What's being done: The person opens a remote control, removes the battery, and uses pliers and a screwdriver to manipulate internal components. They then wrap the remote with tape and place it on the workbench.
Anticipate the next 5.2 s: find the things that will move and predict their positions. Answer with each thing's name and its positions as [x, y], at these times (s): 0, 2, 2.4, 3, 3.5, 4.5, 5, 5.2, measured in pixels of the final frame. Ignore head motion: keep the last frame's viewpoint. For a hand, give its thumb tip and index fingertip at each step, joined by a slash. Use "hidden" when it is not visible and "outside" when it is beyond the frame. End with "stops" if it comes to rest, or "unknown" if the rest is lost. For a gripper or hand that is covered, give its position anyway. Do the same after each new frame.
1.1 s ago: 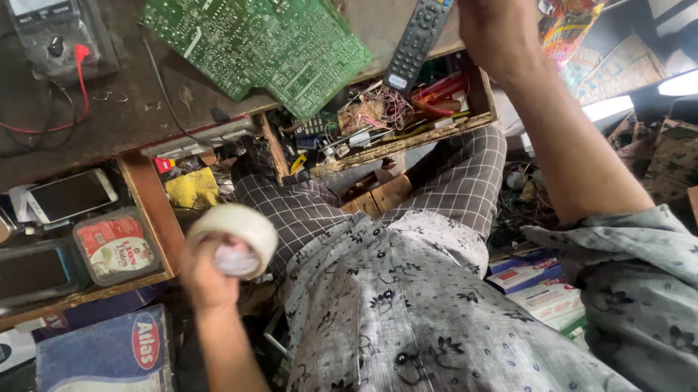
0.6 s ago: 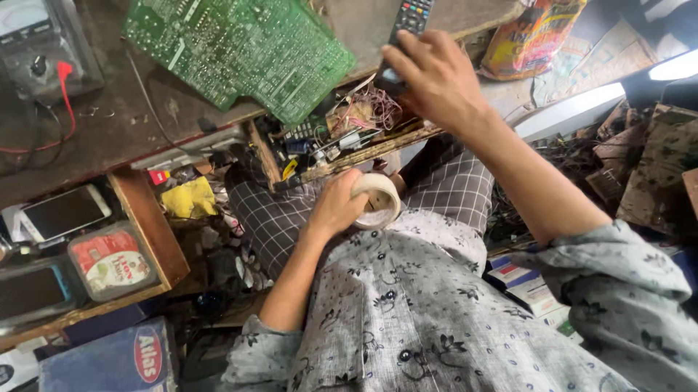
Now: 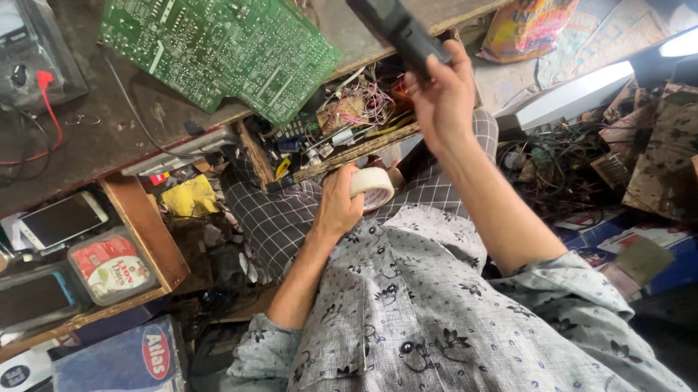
roll of clear tape: [371, 188] [316, 188] [345, 169] [386, 129] [386, 155] [349, 189] [368, 165] [370, 166]
black remote control: [401, 30] [407, 29] [415, 36] [435, 69] stops
wooden drawer of tools and wires: [349, 125] [367, 93] [345, 103] stops
left hand: [357, 189]/[356, 168] [307, 183]/[312, 170] [335, 166]/[341, 156] [373, 121]/[385, 114] [379, 187]/[369, 158] [359, 217]/[346, 203] [379, 165]/[373, 171] [377, 168]/[373, 170]
right hand: [436, 58]/[449, 37] [445, 44]/[461, 10] [449, 55]/[449, 17] outside/[680, 45] [455, 132]/[437, 122] [365, 132]/[370, 134] [353, 95]/[360, 91] [356, 88]/[368, 62]

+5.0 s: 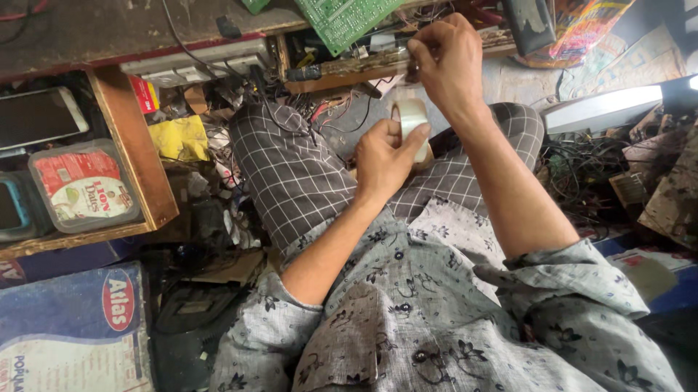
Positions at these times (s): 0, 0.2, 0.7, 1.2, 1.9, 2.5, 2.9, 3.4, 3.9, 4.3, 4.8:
roll of clear tape: [410, 127] [410, 130] [407, 133] [401, 136] [400, 131] [402, 128] [392, 141] [349, 145] [256, 133] [256, 128] [206, 145]
yellow-handled soldering iron: hidden hidden hidden hidden [588, 124] [482, 112] [484, 115] hidden hidden hidden hidden
left hand: [425, 128]/[413, 136] [419, 133]/[412, 136] [409, 140]/[409, 140] [402, 142]/[401, 141] [402, 136]/[401, 136] [404, 133]/[404, 134] [398, 146]/[396, 144] [354, 180]/[347, 167] [282, 175]/[271, 166] [274, 173]/[274, 158] [227, 190]/[217, 181]
right hand: [412, 43]/[421, 40] [419, 35]/[447, 2] [408, 60]/[411, 51] [395, 60]/[390, 60] [567, 138]/[564, 121] [505, 125]/[512, 113] [507, 126]/[513, 117] [442, 51]/[445, 44] [388, 88]/[390, 81] [301, 140]/[291, 113] [265, 140]/[268, 142]

